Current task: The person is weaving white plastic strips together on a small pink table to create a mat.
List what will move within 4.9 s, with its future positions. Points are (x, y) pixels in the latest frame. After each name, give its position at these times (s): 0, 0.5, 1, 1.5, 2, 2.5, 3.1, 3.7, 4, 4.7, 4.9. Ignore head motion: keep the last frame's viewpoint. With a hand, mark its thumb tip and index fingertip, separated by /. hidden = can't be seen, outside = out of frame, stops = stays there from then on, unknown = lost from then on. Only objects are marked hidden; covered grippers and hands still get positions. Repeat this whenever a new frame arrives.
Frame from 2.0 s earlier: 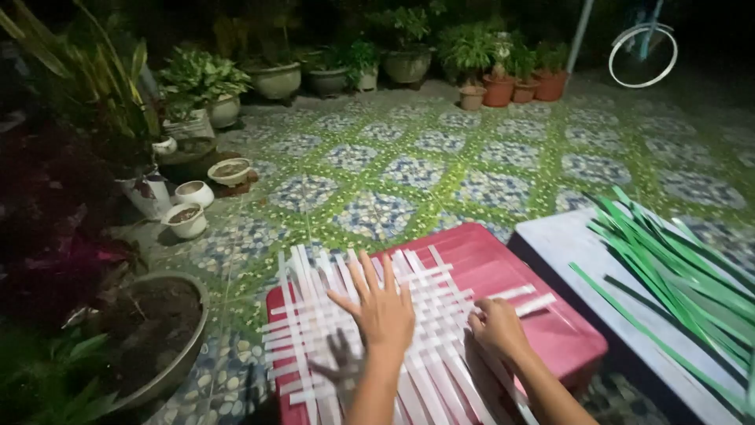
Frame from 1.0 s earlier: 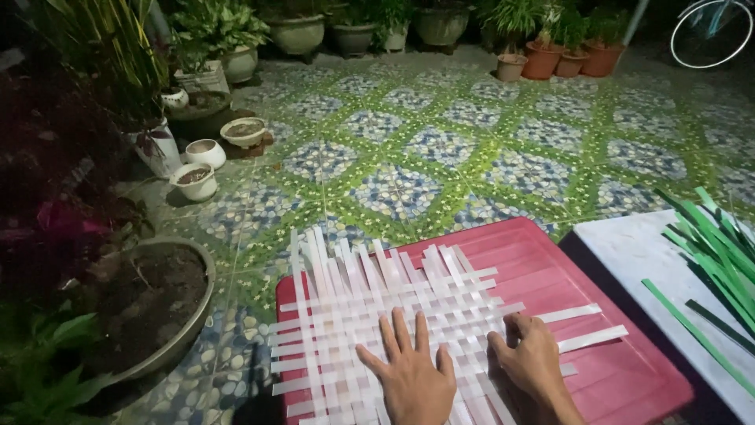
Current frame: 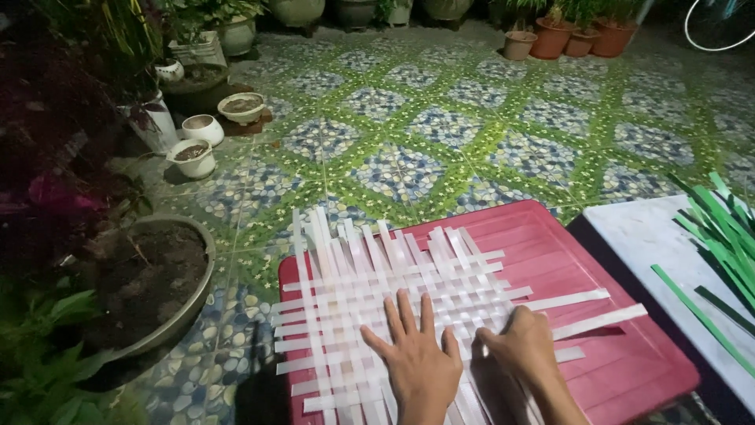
left hand: (450, 328)/(424, 294) (450, 329)/(425, 294) (450, 330)/(424, 294) (447, 339)/(414, 311) (406, 363)/(363, 335) (410, 360)/(371, 323) (407, 361)/(365, 326) (406, 358)/(364, 325) (408, 357)/(368, 324) (403, 363)/(364, 328) (405, 383)/(373, 342)
right hand: (481, 329)/(511, 334) (491, 340)/(528, 335) (487, 339)/(522, 331) (489, 345)/(515, 332) (407, 305)/(400, 274) (383, 292)/(375, 268) (375, 285)/(381, 281) (374, 286)/(368, 280) (373, 288)/(369, 283) (368, 296)/(366, 278) (346, 312)/(335, 283)

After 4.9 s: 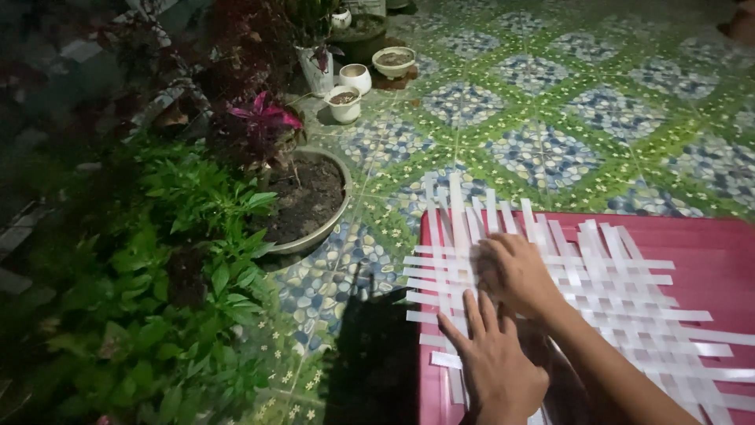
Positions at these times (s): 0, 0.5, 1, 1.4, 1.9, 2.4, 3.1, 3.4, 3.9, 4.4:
left hand: (537, 362)/(506, 311) (513, 354)/(488, 332) (511, 352)/(494, 348) (510, 353)/(491, 342) (539, 345)/(508, 293) (537, 335)/(504, 293) (589, 335)/(562, 287) (581, 331)/(559, 286) (579, 328)/(556, 283) (576, 326)/(552, 283)
right hand: (482, 275)/(479, 244) (463, 266)/(464, 243) (468, 266)/(465, 255) (475, 264)/(465, 260) (541, 290)/(543, 256) (585, 305)/(604, 279) (580, 278)/(588, 242) (565, 270)/(565, 242) (569, 269)/(568, 258) (563, 270)/(571, 252)

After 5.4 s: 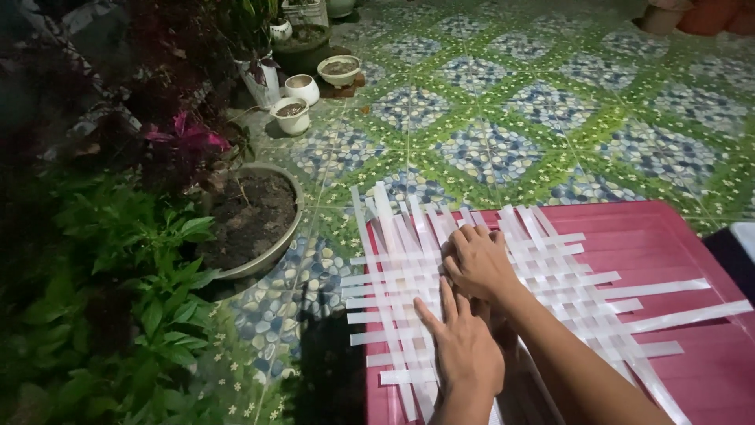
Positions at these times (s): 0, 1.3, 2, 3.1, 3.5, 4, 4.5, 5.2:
woven white plastic mat: (470, 309) (473, 310) (481, 320) (473, 319) stops
left hand: (484, 344)/(468, 329) (515, 323)/(496, 285) (478, 301)/(439, 262) (466, 282)/(448, 250) (459, 278)/(450, 258) (455, 278)/(447, 259) stops
right hand: (446, 257)/(456, 250) (544, 323)/(555, 286) (532, 317)/(553, 268) (524, 295)/(549, 263) (523, 296)/(551, 276) (539, 287)/(556, 276) (541, 290)/(558, 281) (543, 289)/(550, 275)

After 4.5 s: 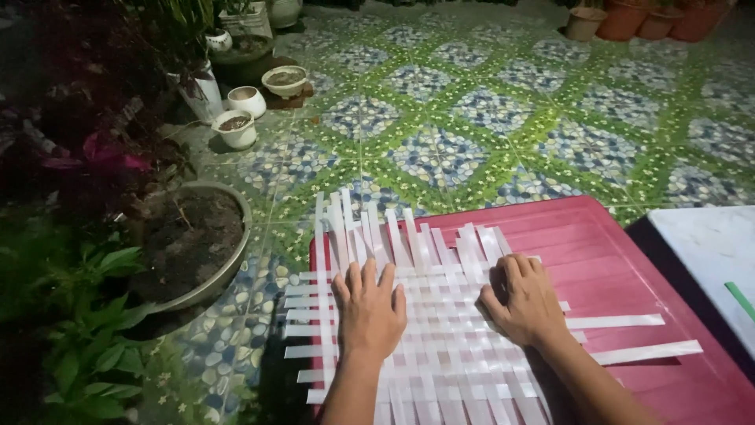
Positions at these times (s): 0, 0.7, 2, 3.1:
right hand: (483, 288)/(499, 278) (486, 288)/(491, 273) (482, 298)/(476, 270) (472, 291)/(472, 249)

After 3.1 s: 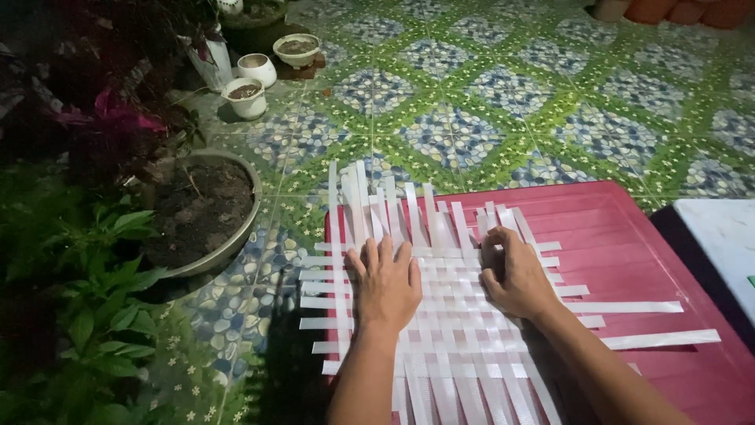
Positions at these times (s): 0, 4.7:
right hand: (488, 274)/(492, 232) outside

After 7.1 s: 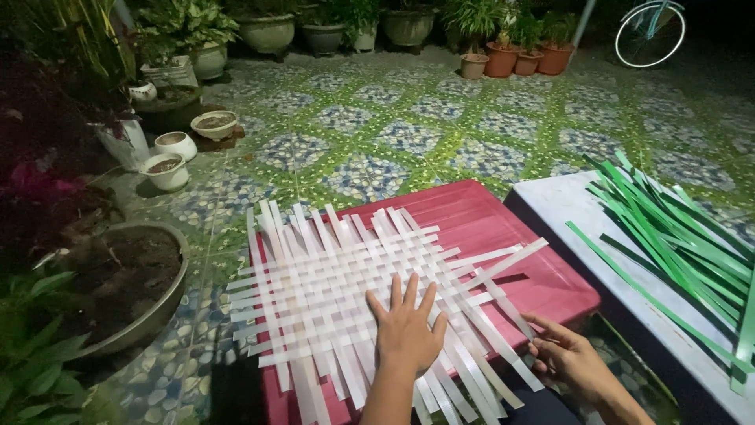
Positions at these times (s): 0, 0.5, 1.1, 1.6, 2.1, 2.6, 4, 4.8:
white plastic strip: (538, 347) (535, 342) (518, 341) (510, 329) stops
left hand: (446, 312)/(433, 282) (447, 312)/(435, 282) (454, 299)/(448, 271) (466, 296)/(466, 275) (465, 297)/(467, 276) (464, 297)/(466, 277) (462, 297)/(464, 278) (462, 298)/(460, 284)
right hand: (535, 342)/(521, 314) (537, 335)/(521, 310) (506, 319)/(498, 313) (505, 278)/(506, 273) (493, 256)/(515, 254) (511, 227)/(535, 212) (486, 226)/(482, 222) (460, 270)/(460, 263)

